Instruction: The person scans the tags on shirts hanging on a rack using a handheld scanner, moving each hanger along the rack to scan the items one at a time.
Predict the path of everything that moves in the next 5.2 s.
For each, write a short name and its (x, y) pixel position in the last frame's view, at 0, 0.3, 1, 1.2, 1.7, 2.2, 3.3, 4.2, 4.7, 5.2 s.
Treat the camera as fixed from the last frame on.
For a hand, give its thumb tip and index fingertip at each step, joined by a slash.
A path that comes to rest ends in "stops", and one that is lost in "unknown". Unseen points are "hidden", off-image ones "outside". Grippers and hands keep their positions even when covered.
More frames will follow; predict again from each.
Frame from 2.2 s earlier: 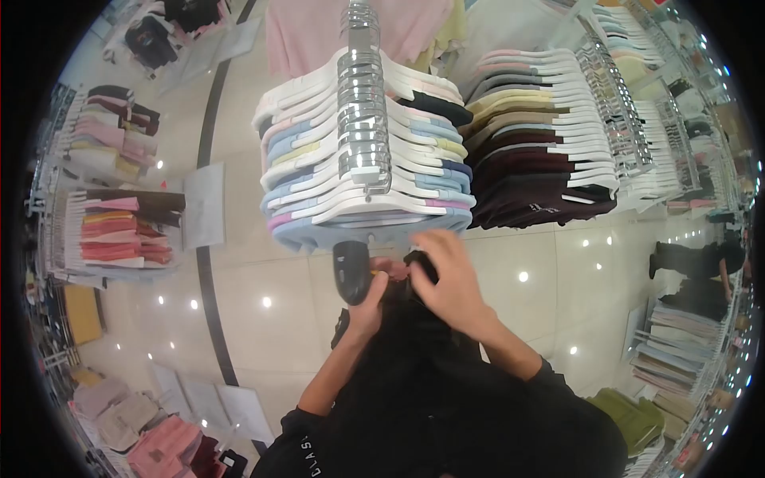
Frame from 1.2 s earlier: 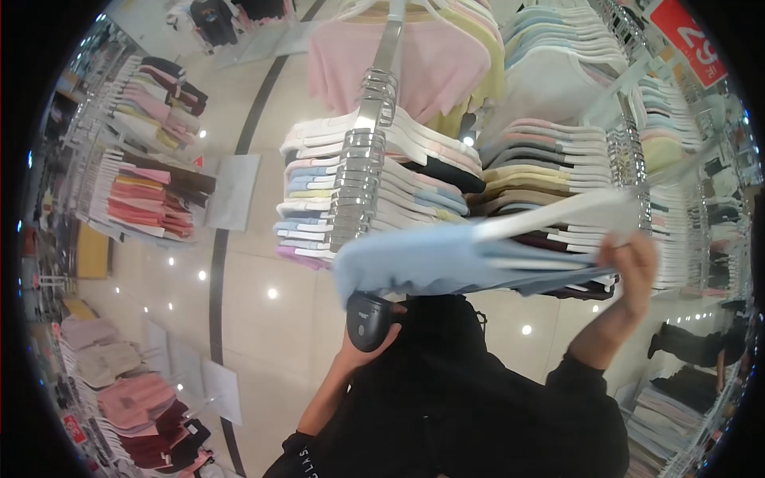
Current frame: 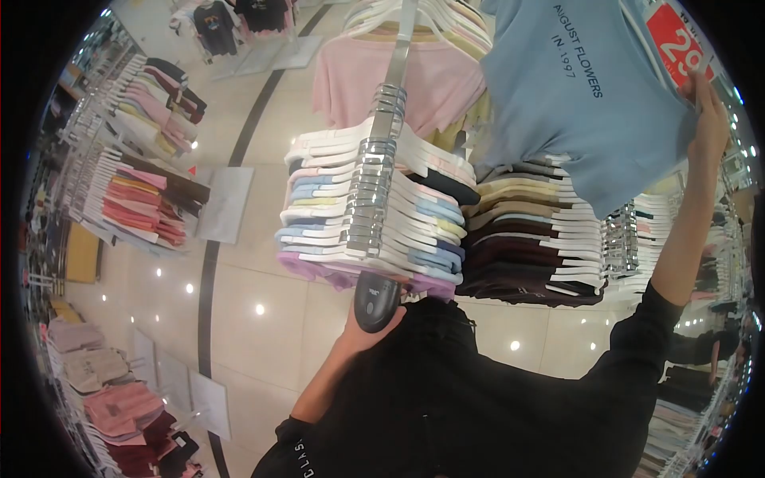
black handheld barcode scanner: (377, 301) (379, 300) (375, 301) (373, 301) (378, 294) (380, 294) (354, 314) (440, 346) (426, 334) (423, 326)
light blue printed T-shirt on white hanger: (586, 102) (579, 101) (512, 117) (510, 115) (476, 128) (407, 121) hidden hidden hidden hidden
purple printed T-shirt with tag on white hanger: (347, 276) (347, 276) (347, 276) (347, 276) (347, 276) (347, 276) (347, 276) (347, 276) (357, 286) (350, 293)
left hand: (401, 310)/(402, 292) (405, 309)/(402, 286) (400, 309)/(400, 292) (399, 307)/(396, 288) (403, 303)/(402, 283) (409, 300)/(401, 278) (379, 329)/(377, 310) (348, 293)/(327, 278) (324, 304)/(326, 300) (335, 330)/(339, 319)
right hand: (698, 77)/(688, 68) (703, 79)/(693, 70) (588, 43)/(582, 48) (583, 42)/(581, 50) (489, 76)/(492, 81) (427, 131)/(424, 134) (444, 156)/(451, 144) (419, 347)/(420, 340) (406, 340)/(410, 337) (407, 331)/(410, 326)

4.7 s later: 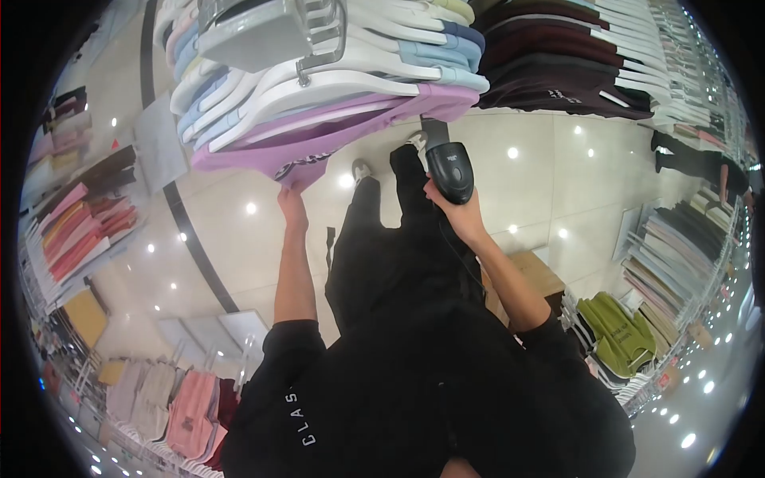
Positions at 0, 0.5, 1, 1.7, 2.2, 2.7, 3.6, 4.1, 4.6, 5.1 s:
black handheld barcode scanner: (451, 173) (439, 162) (453, 167) (397, 166) (445, 168) (489, 178) (452, 208) (477, 205) (432, 200) (483, 215)
purple printed T-shirt with tag on white hanger: (325, 141) (310, 164) (356, 190) (456, 231) (650, 416) (466, 427) (365, 321) (410, 388) (476, 469) (441, 385)
left hand: (297, 181)/(299, 174) (324, 210)/(324, 191) (331, 197)/(326, 180) (296, 226)/(335, 193) (285, 210)/(303, 189) (296, 218)/(299, 193) (398, 250)/(395, 223) (324, 223)/(341, 196) (288, 231)/(312, 195) (354, 218)/(351, 194)
right hand: (426, 189)/(429, 182) (420, 174)/(421, 166) (436, 173)/(436, 171) (384, 179)/(383, 176) (439, 184)/(434, 172) (467, 212)/(471, 189) (421, 254)/(429, 227) (453, 244)/(455, 226) (409, 248)/(416, 223) (438, 251)/(451, 230)

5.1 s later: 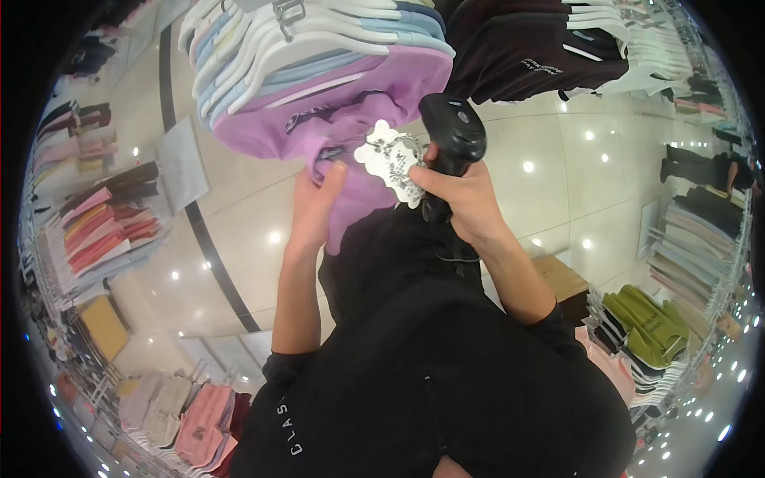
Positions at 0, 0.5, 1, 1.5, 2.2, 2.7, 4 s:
black handheld barcode scanner: (452, 136) (427, 141) (448, 129) (439, 128) (428, 128) (409, 192) (405, 173)
purple printed T-shirt with tag on white hanger: (341, 137) (331, 140) (327, 142) (313, 138) (321, 130) (323, 121) (334, 118)
left hand: (340, 163)/(339, 149) (350, 167)/(362, 155) (321, 156)/(331, 160) (322, 159)/(328, 151) (346, 155)/(351, 149) (345, 154)/(346, 158) (359, 171)/(351, 163)
right hand: (414, 175)/(426, 157) (391, 185)/(402, 168) (407, 167)/(420, 151) (400, 174)/(408, 152) (398, 166)/(407, 156) (407, 229)/(414, 228) (407, 221)/(405, 174)

